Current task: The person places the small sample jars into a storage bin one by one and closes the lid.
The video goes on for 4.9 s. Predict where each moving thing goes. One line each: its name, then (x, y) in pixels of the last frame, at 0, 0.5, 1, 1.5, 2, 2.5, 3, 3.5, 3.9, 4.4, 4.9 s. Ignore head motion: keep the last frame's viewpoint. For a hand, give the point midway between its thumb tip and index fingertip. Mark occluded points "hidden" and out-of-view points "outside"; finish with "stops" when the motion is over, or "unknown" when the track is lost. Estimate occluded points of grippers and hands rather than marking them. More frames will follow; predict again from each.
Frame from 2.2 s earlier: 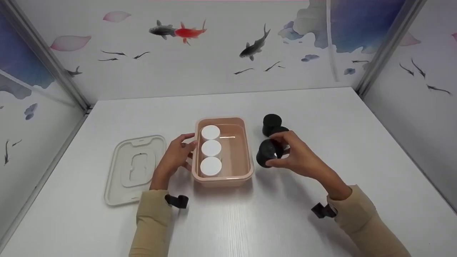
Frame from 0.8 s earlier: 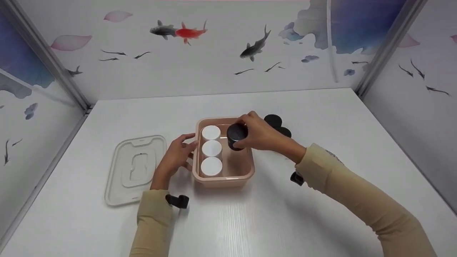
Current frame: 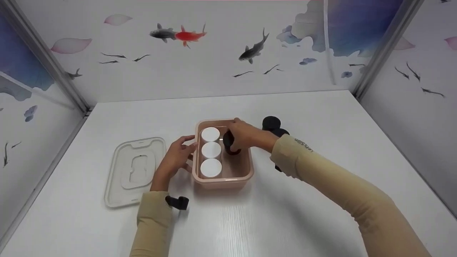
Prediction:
black sample jar: (281, 133) (281, 133) (281, 133) (281, 133) (281, 133) (281, 133) (281, 133) (280, 140) (280, 139) (277, 136) (266, 130)
right hand: (230, 140) (234, 136) (233, 139) (229, 135) (249, 125) (275, 119) (282, 127) (284, 136) (284, 137) (280, 132) (269, 127)

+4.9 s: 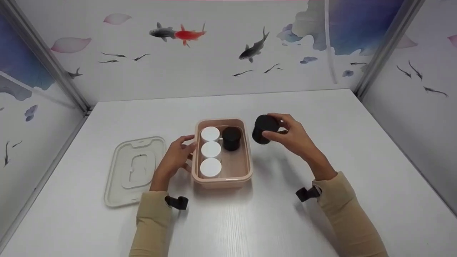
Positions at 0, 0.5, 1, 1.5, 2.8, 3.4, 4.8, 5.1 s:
black sample jar: (265, 129) (247, 137) (234, 137) (230, 145) (230, 152) stops
right hand: (268, 126) (253, 133) (242, 135) (233, 146) (239, 135) (269, 118) (275, 122) (275, 120)

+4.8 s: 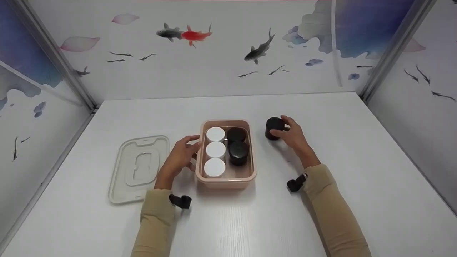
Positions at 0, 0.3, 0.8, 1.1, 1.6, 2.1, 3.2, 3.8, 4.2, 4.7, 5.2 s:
black sample jar: (274, 128) (273, 127) (268, 119) (262, 117) (252, 126) (236, 145) (239, 165) (236, 166) stops
left hand: (205, 140) (205, 140) (205, 140) (205, 140) (205, 140) (206, 140) (206, 140) (206, 140) (207, 139) (197, 136) (164, 137)
right hand: (279, 123) (279, 122) (274, 115) (267, 115) (257, 122) (240, 142) (241, 166) (238, 170) (240, 171) (222, 158) (198, 144)

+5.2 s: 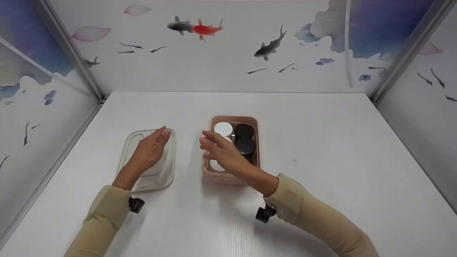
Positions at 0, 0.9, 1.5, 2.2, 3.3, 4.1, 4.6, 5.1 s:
white plastic bin lid: (148, 160) (148, 160) (151, 158) (153, 155) (175, 157) (191, 155) (198, 143) (215, 138)
left hand: (171, 130) (134, 158) (127, 155) (131, 149) (170, 140) (187, 136) (190, 139) (198, 135)
right hand: (205, 138) (177, 159) (173, 165) (182, 164) (170, 125) (192, 124) (212, 113) (236, 113)

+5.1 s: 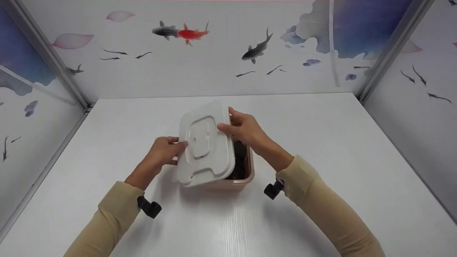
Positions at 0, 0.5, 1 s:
white plastic bin lid: (204, 143) (219, 148) (223, 152)
left hand: (188, 141) (202, 142) (208, 146)
right hand: (225, 118) (244, 126) (251, 134)

